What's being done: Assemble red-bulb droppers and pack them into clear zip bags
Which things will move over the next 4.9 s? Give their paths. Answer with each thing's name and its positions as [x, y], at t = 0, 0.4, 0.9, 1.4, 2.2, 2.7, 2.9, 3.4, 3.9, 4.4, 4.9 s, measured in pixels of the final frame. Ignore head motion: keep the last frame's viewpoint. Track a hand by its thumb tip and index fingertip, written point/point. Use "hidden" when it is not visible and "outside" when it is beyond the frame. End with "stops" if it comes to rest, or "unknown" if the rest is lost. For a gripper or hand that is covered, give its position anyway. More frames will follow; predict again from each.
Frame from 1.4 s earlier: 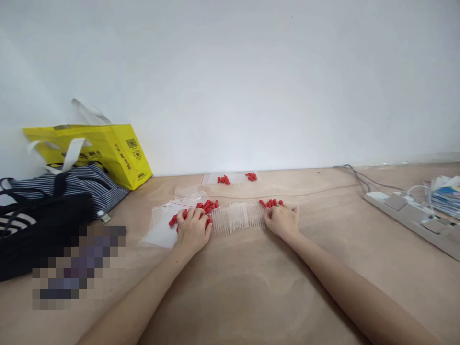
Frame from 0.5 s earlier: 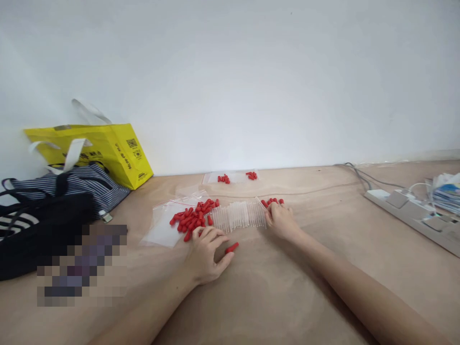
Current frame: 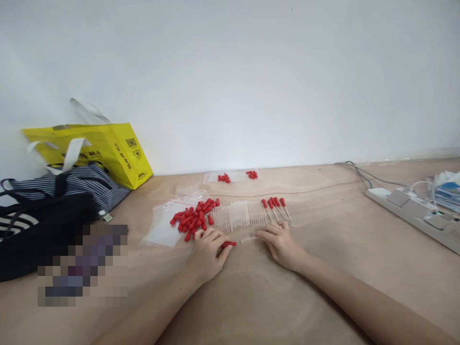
red rubber bulb: [229, 244] [230, 240] [230, 237] [232, 243] [236, 249] [233, 242] [237, 245] [234, 225] [275, 199] hidden hidden
clear dropper tube: [250, 240] [246, 241] [245, 238] [242, 242] [244, 249] [246, 241] [246, 244] [249, 227] [281, 209] hidden hidden
red rubber bulb: hidden hidden hidden hidden hidden hidden hidden hidden hidden [202, 220] [213, 223]
left hand: [230, 245]/[232, 246] [230, 242]/[233, 239] [229, 239]/[234, 238] [233, 242]/[236, 246] [238, 248]/[240, 253] [237, 243]/[240, 242] [240, 244]/[242, 247] [231, 237]/[229, 222] [212, 229]/[207, 221] [207, 219]/[203, 217] [209, 224]/[212, 223]
right hand: [268, 238]/[255, 237] [257, 242]/[253, 244] [256, 242]/[245, 238] [258, 244]/[242, 241] [250, 248]/[245, 253] [251, 243]/[249, 244] [251, 243]/[248, 246] [261, 229]/[252, 227] [283, 211]/[282, 210] [270, 209]/[271, 213] [265, 210]/[265, 211]

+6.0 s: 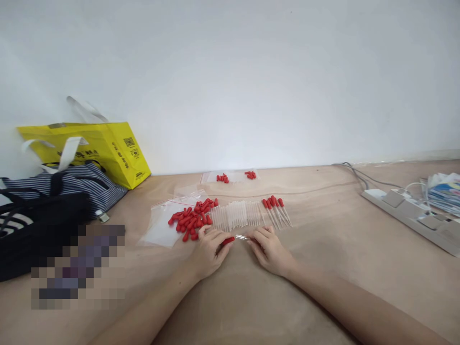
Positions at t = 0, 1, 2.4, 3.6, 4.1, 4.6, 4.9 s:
red rubber bulb: [229, 241] [231, 247] [229, 246] [271, 198] hidden hidden hidden
red rubber bulb: hidden hidden hidden [202, 226] [206, 231] [233, 239] [231, 237]
clear dropper tube: hidden hidden hidden hidden [258, 211] [245, 230] [244, 235]
left hand: [230, 243]/[234, 243] [233, 246]/[233, 251] [232, 245]/[232, 248] [208, 230]/[204, 222] [205, 231]/[205, 234] [230, 240]/[234, 241] [230, 239]/[235, 237]
right hand: [251, 242]/[244, 242] [249, 248]/[243, 250] [251, 243]/[248, 245] [266, 209]/[267, 212] [260, 209]/[263, 208] [257, 235]/[248, 233] [255, 239]/[242, 234]

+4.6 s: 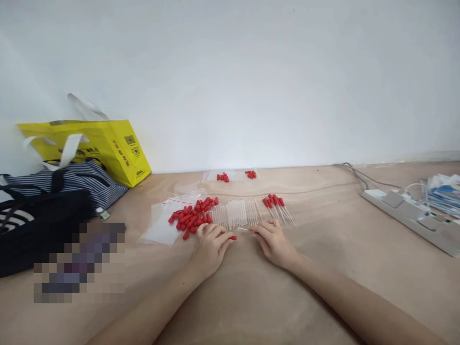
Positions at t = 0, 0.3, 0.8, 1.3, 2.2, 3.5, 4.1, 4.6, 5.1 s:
red rubber bulb: [233, 238] [231, 235] [229, 234] [230, 242] [230, 245] [280, 198] [279, 200] hidden hidden
clear dropper tube: [245, 229] [244, 234] [242, 237] [241, 241] [242, 243] [285, 208] [284, 209] hidden hidden
left hand: [230, 239]/[234, 239] [230, 238]/[235, 236] [229, 236]/[232, 236] [232, 241]/[233, 245] [234, 244]/[235, 250] [209, 225]/[209, 221] [205, 226]/[203, 220] [206, 224]/[200, 222] [204, 220]/[203, 223]
right hand: [257, 235]/[248, 232] [255, 238]/[242, 233] [251, 243]/[241, 238] [257, 244]/[241, 241] [248, 243]/[240, 246] [289, 207]/[285, 205] [283, 209]/[282, 208] [260, 212]/[263, 214] [264, 209]/[264, 211]

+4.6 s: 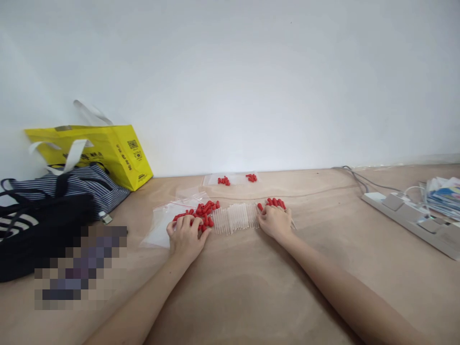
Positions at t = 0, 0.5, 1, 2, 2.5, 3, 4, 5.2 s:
red rubber bulb: hidden [200, 224] [228, 248] [229, 242] [229, 241] [231, 246] [233, 247] [282, 198]
clear dropper tube: hidden [258, 213] [250, 240] [244, 239] [242, 244] [243, 247] [245, 246] [289, 207]
left hand: [207, 228]/[201, 226] [206, 223]/[204, 227] [225, 251]/[227, 251] [230, 244]/[231, 243] [232, 243]/[234, 243] [234, 247]/[235, 250] [238, 248]/[238, 245] [213, 242]/[213, 232]
right hand: [261, 215]/[264, 217] [265, 212]/[264, 214] [263, 239]/[263, 245] [252, 240]/[249, 244] [250, 246]/[245, 250] [250, 247]/[248, 252] [249, 246]/[246, 245] [291, 208]/[289, 211]

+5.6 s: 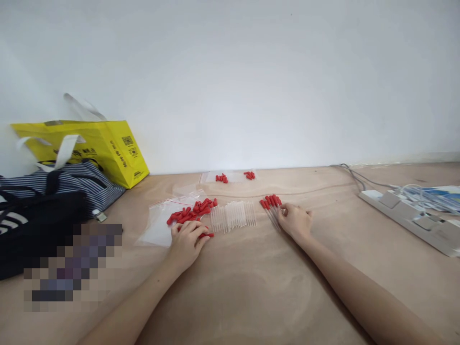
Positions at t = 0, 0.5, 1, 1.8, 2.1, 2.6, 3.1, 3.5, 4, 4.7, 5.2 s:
red rubber bulb: [208, 235] [208, 235] [215, 234] [222, 238] [224, 239] [227, 244] [229, 248] [229, 248] [229, 248] [251, 202] [256, 206]
clear dropper tube: hidden hidden [252, 216] [237, 237] [236, 239] [238, 244] [239, 247] [239, 247] [240, 247] [260, 213] hidden
left hand: [207, 235]/[208, 236] [206, 234]/[208, 236] [214, 236]/[217, 235] [224, 240]/[227, 240] [225, 240]/[229, 239] [227, 243]/[230, 246] [232, 248]/[234, 253] [233, 249]/[234, 254] [231, 248]/[232, 251] [210, 231]/[208, 219] [200, 228]/[205, 227]
right hand: [280, 210]/[280, 211] [268, 212]/[268, 214] [255, 207]/[257, 212] [253, 242]/[240, 237] [249, 244]/[238, 241] [253, 244]/[242, 247] [247, 247]/[241, 250] [242, 247]/[239, 251] [244, 245]/[241, 250] [263, 216]/[259, 214] [265, 211]/[266, 213]

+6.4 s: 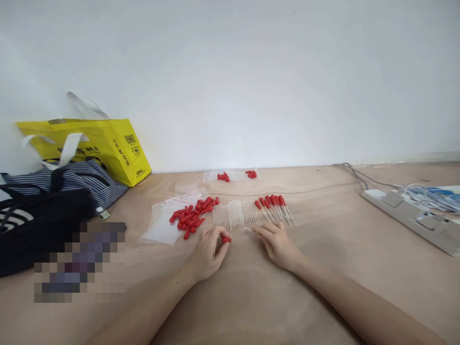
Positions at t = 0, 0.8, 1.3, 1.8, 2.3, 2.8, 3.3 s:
red rubber bulb: [226, 240] [229, 238] [229, 238] [232, 247] [232, 244] [233, 246] [234, 230]
clear dropper tube: [251, 230] [244, 237] [243, 239] [241, 246] [241, 244] [243, 245] [247, 233]
left hand: [225, 242]/[229, 240] [230, 241]/[233, 240] [230, 240]/[233, 239] [231, 247]/[236, 250] [233, 244]/[237, 247] [233, 247]/[236, 249] [225, 239]/[228, 225]
right hand: [262, 236]/[251, 233] [252, 240]/[248, 242] [252, 242]/[246, 244] [255, 246]/[246, 249] [247, 245]/[240, 246] [250, 245]/[245, 247] [254, 234]/[248, 233]

